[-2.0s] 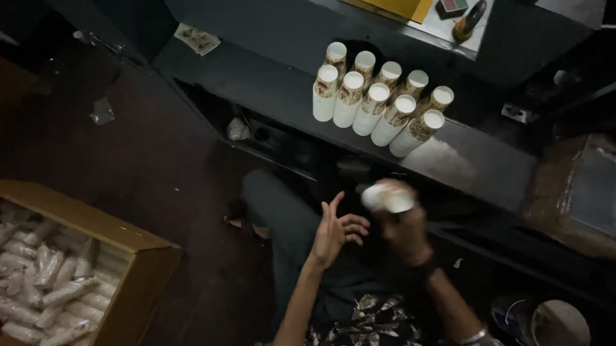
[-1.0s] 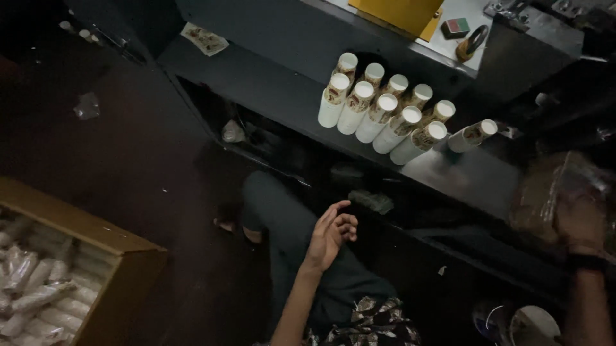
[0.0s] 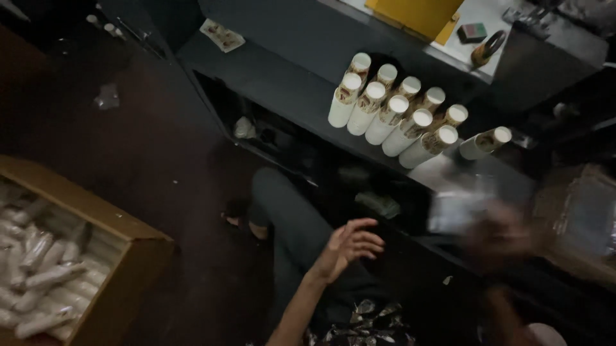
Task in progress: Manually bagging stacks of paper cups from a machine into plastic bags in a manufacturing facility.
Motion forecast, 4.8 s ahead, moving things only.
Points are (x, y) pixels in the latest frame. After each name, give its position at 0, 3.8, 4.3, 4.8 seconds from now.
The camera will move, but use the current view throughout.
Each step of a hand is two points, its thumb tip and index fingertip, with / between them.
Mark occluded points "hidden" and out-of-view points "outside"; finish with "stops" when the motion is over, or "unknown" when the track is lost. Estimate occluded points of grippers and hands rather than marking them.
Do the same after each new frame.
bundle of clear plastic bags: (460, 210) hidden (304, 237) (326, 237)

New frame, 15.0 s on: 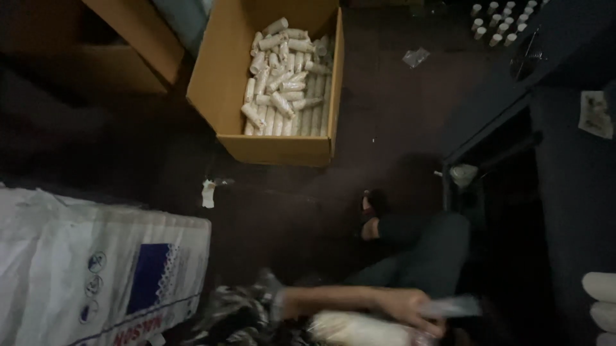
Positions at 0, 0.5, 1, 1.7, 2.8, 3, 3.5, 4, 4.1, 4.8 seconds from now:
stack of paper cups: (361, 330) (413, 307) (429, 320) (330, 136) hidden hidden hidden hidden hidden hidden
bundle of clear plastic bags: (438, 309) (401, 280) (422, 291) (307, 206) (421, 295) (422, 323) (411, 277) (438, 299) (438, 300) outside
clear plastic bag: (371, 331) (422, 301) (432, 316) (330, 136) hidden hidden hidden hidden hidden hidden
clear plastic bag: hidden hidden hidden hidden hidden hidden (428, 340) (447, 345) outside outside
left hand: (434, 331)/(436, 334) (411, 295)/(421, 276) (429, 312)/(443, 301) (317, 179)/(327, 182) (436, 304)/(428, 307) (430, 344)/(431, 332) (422, 287)/(430, 293) (449, 320)/(440, 324) (449, 321)/(440, 321) outside

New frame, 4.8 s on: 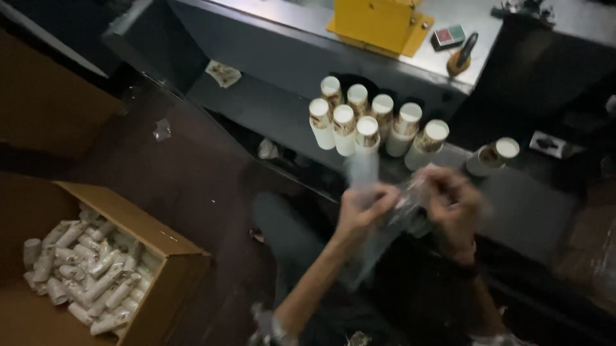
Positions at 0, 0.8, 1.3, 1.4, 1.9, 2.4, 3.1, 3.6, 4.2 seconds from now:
stack of paper cups: (425, 145) (318, 308) (319, 294) (336, 290) outside hidden hidden hidden hidden
bundle of clear plastic bags: (363, 192) (325, 250) (297, 282) (292, 280) outside (292, 289) (279, 299) (281, 299) (284, 295)
clear plastic bag: (397, 216) (315, 310) (314, 290) (332, 290) outside hidden hidden hidden hidden
clear plastic bag: hidden hidden hidden hidden hidden hidden (305, 288) (292, 344) (300, 314)
left hand: (392, 197)/(396, 196) (341, 272)/(347, 269) (300, 300)/(309, 278) (301, 302)/(315, 282) outside/(142, 324) (297, 312)/(287, 274) (288, 291)/(300, 294) (301, 296)/(304, 289) (299, 290)/(297, 286)

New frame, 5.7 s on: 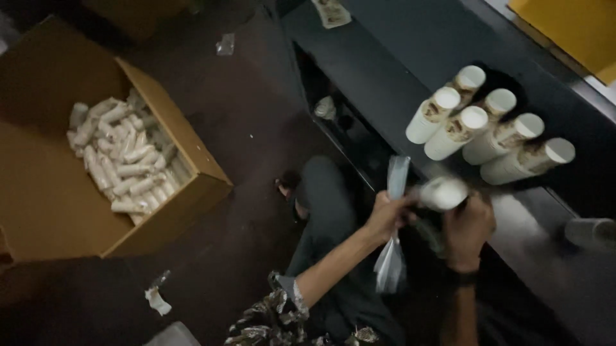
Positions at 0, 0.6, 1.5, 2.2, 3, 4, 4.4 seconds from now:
stack of paper cups: (442, 193) (305, 316) (320, 292) (307, 300) (141, 206) hidden hidden
bundle of clear plastic bags: (394, 223) (306, 259) (292, 245) (294, 254) (191, 264) (286, 250) (304, 248)
clear plastic bag: (433, 195) (306, 312) (320, 286) (308, 295) (143, 205) hidden hidden
clear plastic bag: hidden hidden hidden hidden hidden (320, 242) (348, 278)
left hand: (412, 196)/(416, 198) (325, 281)/(327, 276) (307, 252)/(313, 246) (304, 262)/(312, 253) (171, 243)/(178, 237) (303, 261)/(311, 255) (314, 254)/(322, 258)
right hand: (451, 192)/(460, 194) (320, 294)/(317, 309) (325, 287)/(339, 239) (317, 293)/(332, 244) (332, 248)/(332, 235) (319, 257)/(323, 263) (360, 264)/(354, 275)

